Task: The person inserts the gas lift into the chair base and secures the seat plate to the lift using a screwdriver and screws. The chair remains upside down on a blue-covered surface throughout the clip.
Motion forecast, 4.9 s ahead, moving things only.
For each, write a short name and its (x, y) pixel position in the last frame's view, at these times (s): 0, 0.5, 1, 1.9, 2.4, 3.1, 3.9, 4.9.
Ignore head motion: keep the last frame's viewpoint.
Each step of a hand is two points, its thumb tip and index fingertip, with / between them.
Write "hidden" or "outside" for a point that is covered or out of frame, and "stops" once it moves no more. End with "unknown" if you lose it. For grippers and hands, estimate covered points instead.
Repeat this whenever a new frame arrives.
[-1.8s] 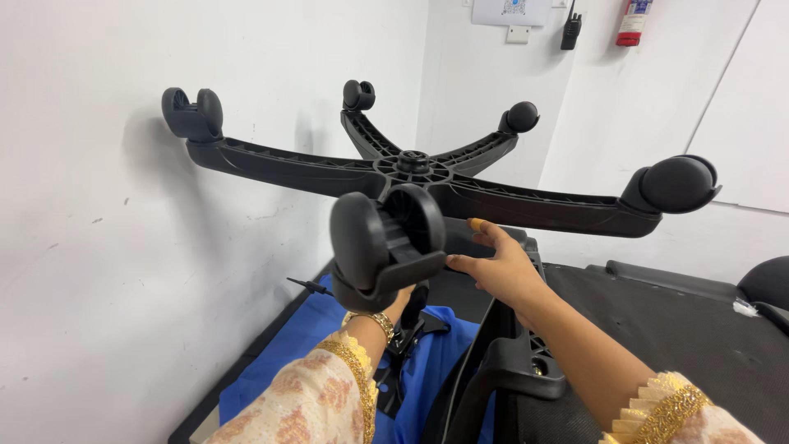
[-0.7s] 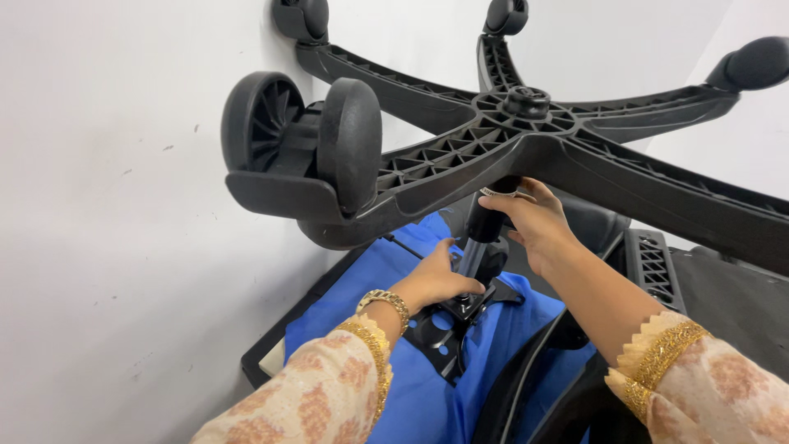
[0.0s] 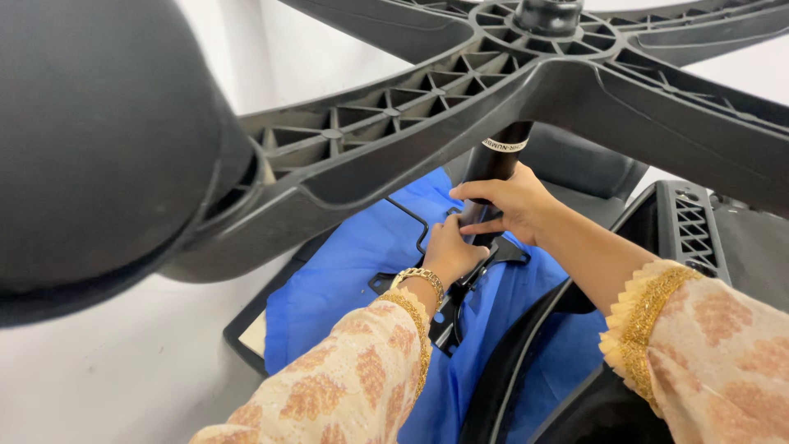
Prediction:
wheeled chair base with gas lift and seat plate: (477, 212) (483, 204) (480, 199) (469, 214) (484, 178) outside outside outside
left hand: (486, 253)/(460, 219) (483, 242)/(461, 220) (484, 230)/(459, 219) (474, 227)/(449, 222) (488, 192)/(458, 187) outside outside (657, 224)/(632, 224)
right hand: (455, 197)/(468, 178) (466, 185)/(478, 168) (462, 182)/(479, 166) (456, 162)/(468, 148) (502, 108)/(508, 91) unknown

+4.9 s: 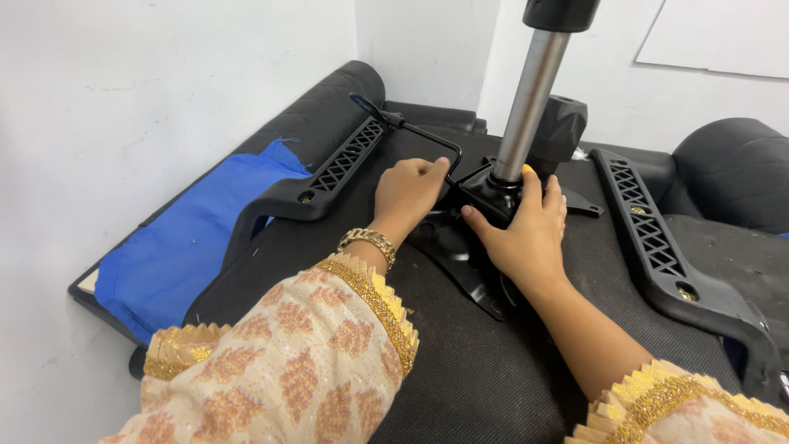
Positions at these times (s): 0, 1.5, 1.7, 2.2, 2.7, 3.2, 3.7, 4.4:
wheeled chair base with gas lift and seat plate: (533, 92) (523, 117) (521, 119) (528, 117) (526, 111) (534, 114) (531, 114) (524, 146)
left hand: (442, 163)/(438, 169) (455, 208)/(431, 222) (454, 209)/(430, 216) (456, 202)/(429, 200) (459, 206)/(421, 208) (460, 217)/(428, 220) (449, 211)/(425, 211) (434, 206)/(417, 221)
right hand: (468, 214)/(531, 168) (475, 245)/(503, 181) (479, 247)/(504, 184) (500, 252)/(518, 196) (512, 103)/(610, 47) (531, 5)/outside (529, 19)/outside (519, 259)/(556, 187)

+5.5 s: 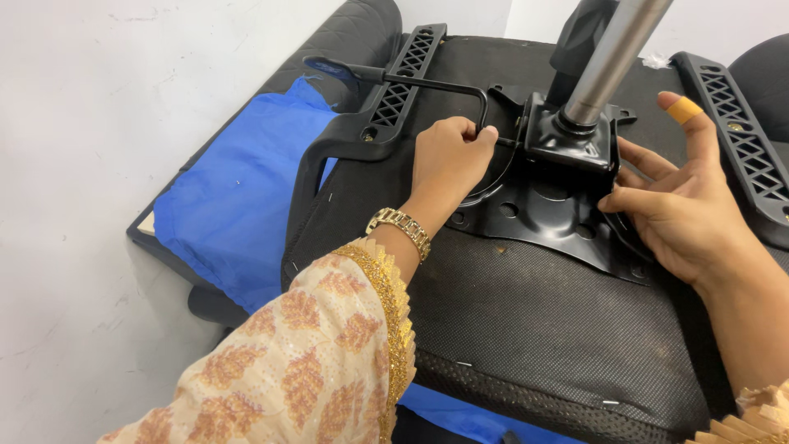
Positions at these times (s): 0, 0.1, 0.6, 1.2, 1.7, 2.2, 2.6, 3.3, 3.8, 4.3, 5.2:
wheeled chair base with gas lift and seat plate: (616, 52) (614, 50) (627, 37) (627, 30) (629, 31) (633, 26) (637, 23) (622, 46) (612, 53) (610, 54) (623, 44)
left hand: (490, 129)/(478, 156) (487, 128)/(479, 150) (530, 164)/(522, 116) (524, 165)/(525, 122) (520, 166)/(523, 122) (522, 169)/(521, 124) (520, 170)/(521, 127) (508, 140)/(499, 144) (507, 177)/(500, 159) (507, 177)/(501, 162) (509, 184)/(496, 169)
right hand: (609, 201)/(659, 96) (608, 200)/(661, 96) (601, 195)/(637, 127) (610, 199)/(638, 117) (610, 202)/(646, 121) (613, 205)/(648, 127) (614, 206)/(655, 129) (654, 153)/(669, 121) (629, 193)/(635, 159) (614, 213)/(625, 166) (617, 217)/(629, 158)

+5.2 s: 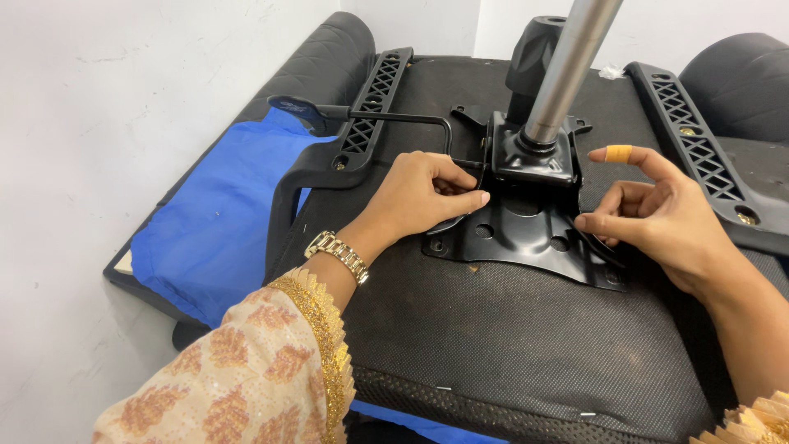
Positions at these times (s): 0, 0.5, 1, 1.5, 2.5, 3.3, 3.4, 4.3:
right hand: (587, 223)/(592, 165) (575, 215)/(592, 149) (581, 218)/(611, 136) (597, 188)/(618, 139) (576, 224)/(594, 152) (577, 218)/(607, 147) (574, 215)/(605, 139) (581, 222)/(613, 143)

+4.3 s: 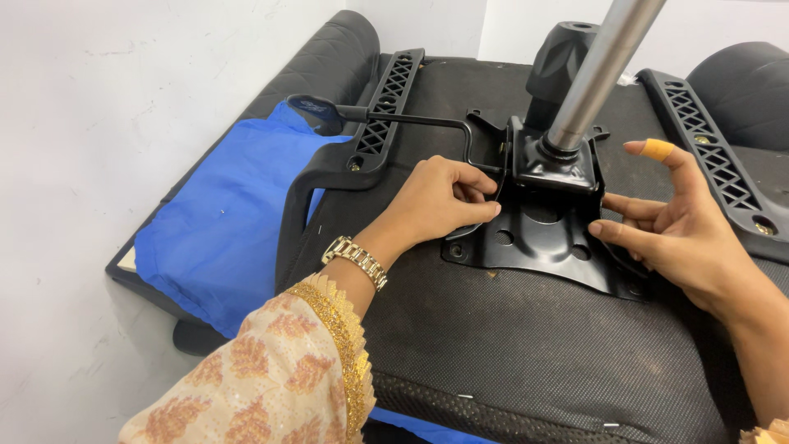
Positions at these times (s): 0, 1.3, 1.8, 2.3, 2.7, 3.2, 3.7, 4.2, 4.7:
wheeled chair base with gas lift and seat plate: (602, 67) (596, 69) (597, 75) (596, 75) (591, 83) (593, 85) (597, 78) stops
left hand: (495, 209)/(490, 190) (495, 207)/(490, 190) (493, 209)/(490, 192) (499, 208)/(485, 201) (500, 209)/(483, 202) (500, 210)/(487, 199) (505, 196)/(491, 196) (505, 188)/(485, 195) (504, 189)/(490, 188)
right hand: (598, 229)/(633, 150) (631, 192)/(663, 147) (594, 227)/(616, 166) (627, 243)/(650, 179) (639, 248)/(659, 181) (637, 252)/(655, 189) (614, 210)/(625, 192) (673, 180)/(653, 191) (591, 208)/(611, 177)

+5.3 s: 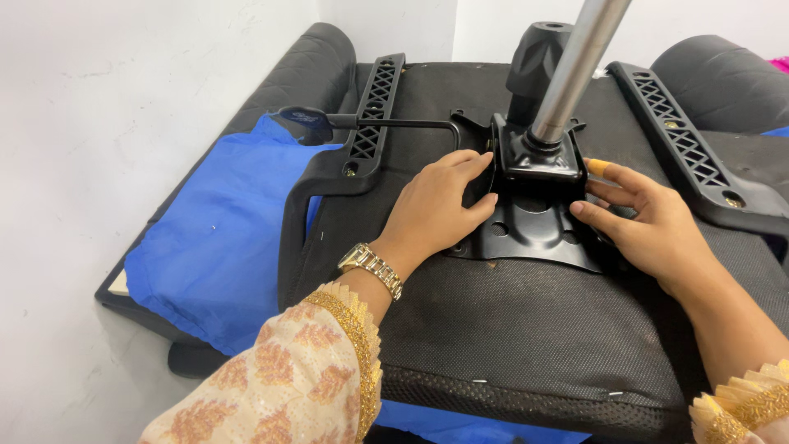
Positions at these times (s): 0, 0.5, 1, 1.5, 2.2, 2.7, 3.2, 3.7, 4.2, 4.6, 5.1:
left hand: (493, 199)/(489, 159) (494, 202)/(491, 160) (453, 133)/(449, 117) (483, 166)/(464, 188) (492, 204)/(479, 200) (495, 206)/(478, 203) (487, 163)/(470, 158) (497, 187)/(481, 166) (495, 188)/(482, 165) (496, 188)/(481, 165) (469, 149)/(465, 175)
right hand: (576, 210)/(584, 166) (580, 214)/(585, 165) (719, 155)/(683, 159) (671, 170)/(658, 168) (617, 200)/(608, 181) (632, 197)/(618, 178) (645, 176)/(631, 178) (588, 216)/(602, 164) (591, 220)/(618, 156) (595, 215)/(628, 151) (652, 171)/(650, 157)

